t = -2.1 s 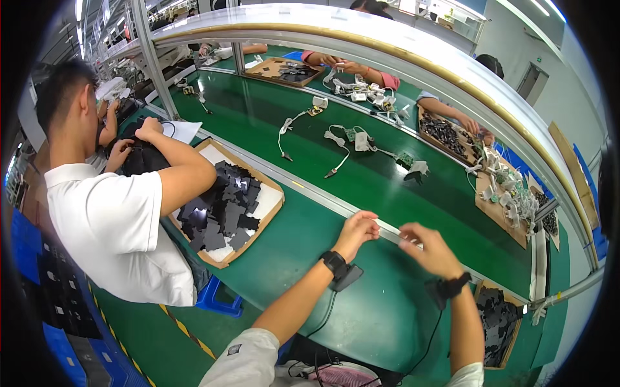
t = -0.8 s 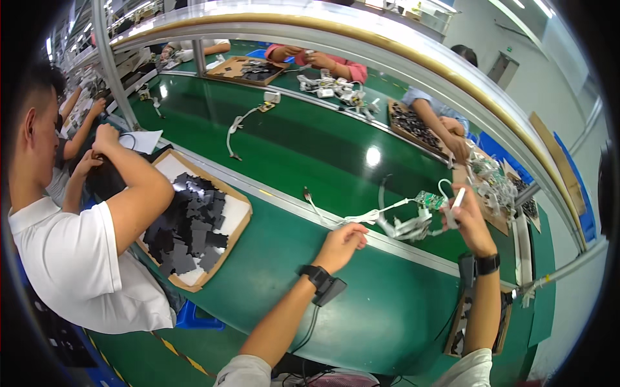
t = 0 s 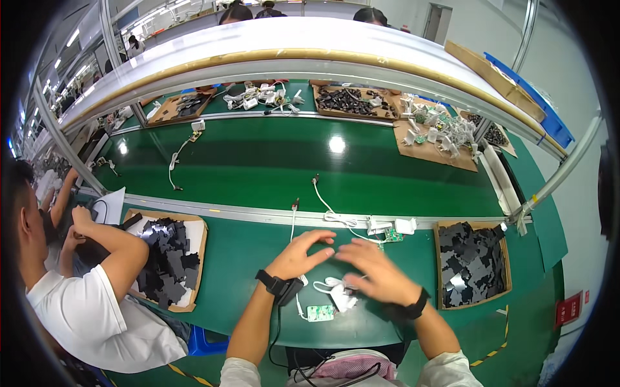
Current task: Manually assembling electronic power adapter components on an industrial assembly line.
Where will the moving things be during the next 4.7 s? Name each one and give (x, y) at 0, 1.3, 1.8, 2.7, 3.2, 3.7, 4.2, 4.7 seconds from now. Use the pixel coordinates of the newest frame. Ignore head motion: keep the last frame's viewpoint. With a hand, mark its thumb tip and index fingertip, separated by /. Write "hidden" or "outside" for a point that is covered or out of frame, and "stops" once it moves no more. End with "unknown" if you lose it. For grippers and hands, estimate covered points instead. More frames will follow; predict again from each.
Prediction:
white power adapter with circuit board and cable: (405, 225) (381, 271) (361, 256) (364, 274) (360, 272) (349, 278) (355, 254) (360, 265)
left hand: (329, 250)/(331, 235) (381, 287)/(382, 264) (355, 260)/(361, 245) (356, 268)/(369, 254) (355, 269)/(366, 260) (343, 283)/(356, 270) (360, 257)/(361, 244) (350, 251)/(365, 251)
right hand: (347, 283)/(338, 252) (390, 273)/(405, 242) (395, 302)/(395, 288) (386, 279)/(377, 261) (392, 269)/(385, 253) (410, 281)/(413, 259) (457, 265)/(460, 257) (386, 276)/(390, 267)

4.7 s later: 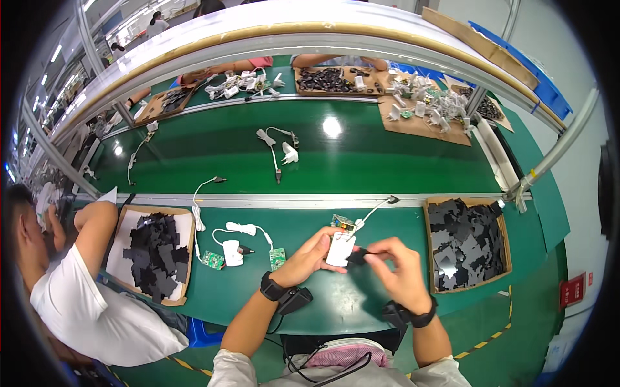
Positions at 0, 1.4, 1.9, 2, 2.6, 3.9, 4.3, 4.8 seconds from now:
white power adapter with circuit board and cable: (340, 247) (329, 249) (343, 231) (343, 231) (344, 225) (317, 228) (333, 236) (332, 233)
left hand: (326, 233)/(346, 232) (334, 236)/(339, 222) (333, 224)/(348, 208) (333, 222)/(348, 206) (336, 219)/(347, 204) (313, 227)/(329, 213) (328, 237)/(340, 220) (329, 238)/(340, 223)
right hand: (367, 258)/(371, 249) (339, 269)/(333, 252) (358, 240)/(348, 226) (359, 239)/(348, 225) (354, 235)/(345, 223) (346, 229)/(349, 214) (345, 235)/(347, 216) (345, 235)/(350, 217)

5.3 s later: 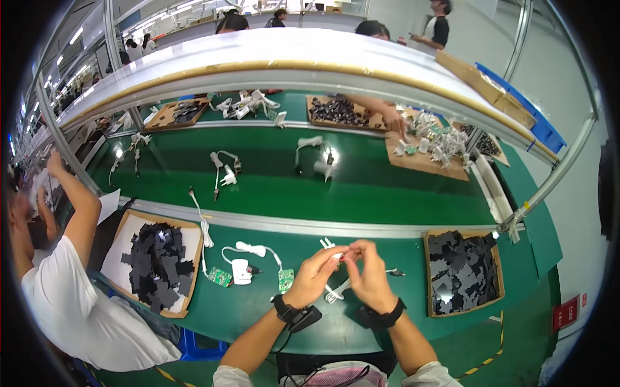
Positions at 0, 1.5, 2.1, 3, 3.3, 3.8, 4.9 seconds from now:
left hand: (338, 260)/(346, 247) (346, 269)/(349, 250) (347, 261)/(352, 241) (341, 252)/(345, 234) (341, 256)/(344, 237) (338, 259)/(343, 241) (333, 259)/(337, 239)
right hand: (348, 261)/(353, 247) (353, 266)/(360, 246) (351, 264)/(350, 237) (349, 255)/(351, 243) (347, 260)/(350, 247) (347, 263)/(349, 251) (475, 274)/(513, 192)

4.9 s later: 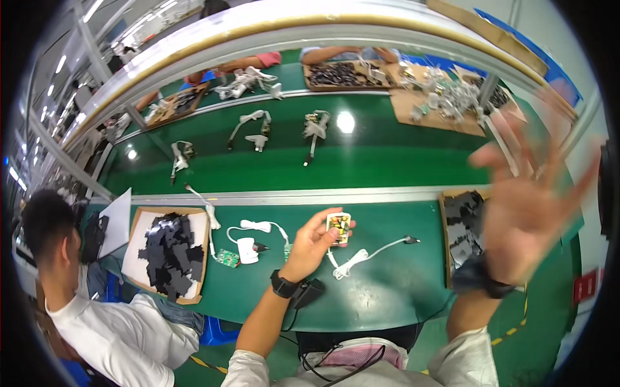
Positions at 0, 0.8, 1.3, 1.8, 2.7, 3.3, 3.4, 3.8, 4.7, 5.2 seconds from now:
white power adapter with circuit board and cable: (337, 229) (342, 222) (340, 233) (343, 230) (344, 231) (267, 207) (242, 207) (300, 229) (339, 117) (339, 117)
left hand: (337, 230)/(341, 209) (343, 229)/(346, 208) (341, 236)/(344, 216) (344, 235)/(347, 213) (342, 238)/(344, 214) (266, 212)/(261, 193) (246, 211)/(239, 192) (303, 226)/(300, 205) (265, 247)/(267, 230) (269, 243)/(267, 228)
right hand: (487, 252)/(532, 145) (539, 247)/(489, 163) (490, 302)/(452, 208) (519, 173)/(543, 129) (355, 239)/(348, 229) (371, 252)/(368, 231) (377, 253)/(375, 234) (416, 263)/(411, 254) (312, 296)/(294, 276) (320, 144)/(309, 131)

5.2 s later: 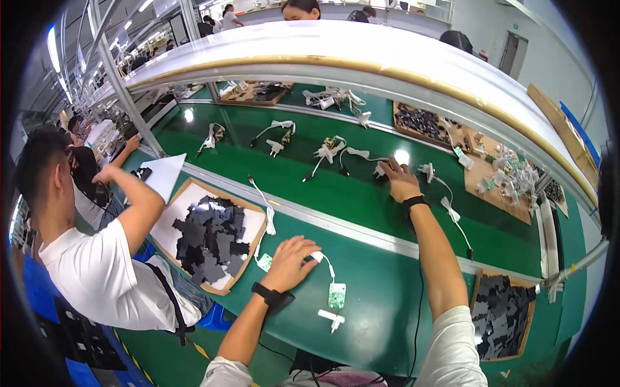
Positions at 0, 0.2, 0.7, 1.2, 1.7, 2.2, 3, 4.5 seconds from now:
white power adapter with circuit board and cable: (382, 169) (375, 168) (380, 188) (406, 286) (384, 304) (397, 322) (402, 288) (399, 302)
black insulating sheet: hidden hidden hidden hidden hidden hidden (470, 335) (399, 302)
left hand: (314, 262)/(317, 247) (311, 262)/(314, 248) (322, 271)/(327, 249) (403, 306)/(408, 272) (384, 297)/(390, 280) (389, 332)/(399, 315) (406, 294)/(409, 276) (402, 303)/(411, 293)
right hand: (388, 183)/(382, 167) (379, 177)/(369, 164) (384, 192)/(382, 179) (414, 313)/(435, 290) (398, 332)/(403, 309) (416, 321)/(420, 319) (472, 335)/(480, 328) (422, 300)/(417, 282)

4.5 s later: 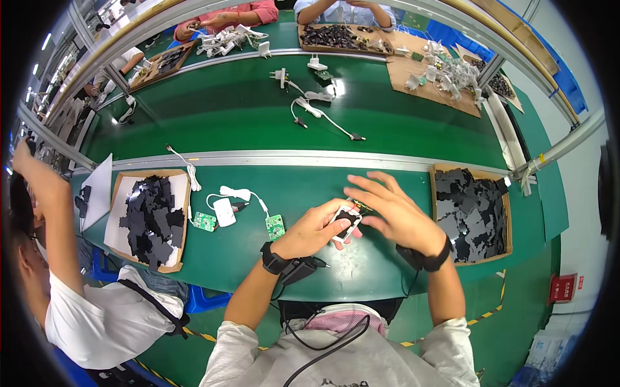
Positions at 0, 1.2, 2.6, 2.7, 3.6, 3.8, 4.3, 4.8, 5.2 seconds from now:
white power adapter with circuit board and cable: (345, 222) (342, 208) (340, 203) (340, 203) (333, 206) (322, 199) (327, 201) (324, 201) (329, 199)
black insulating sheet: (345, 222) (335, 202) hidden hidden hidden hidden hidden hidden hidden
left hand: (348, 222)/(357, 208) (330, 197)/(344, 182) (335, 207)/(345, 192) (335, 208)/(346, 192) (325, 205)/(339, 193) (318, 200)/(329, 185) (338, 214)/(336, 189) (334, 218)/(329, 193) (331, 209)/(332, 186)
right hand: (369, 213)/(354, 195) (354, 224)/(347, 204) (353, 209)/(359, 189) (353, 208)/(360, 189) (349, 216)/(346, 212) (348, 215)/(344, 211) (342, 208)/(351, 187) (338, 210)/(339, 188) (337, 211)/(333, 182)

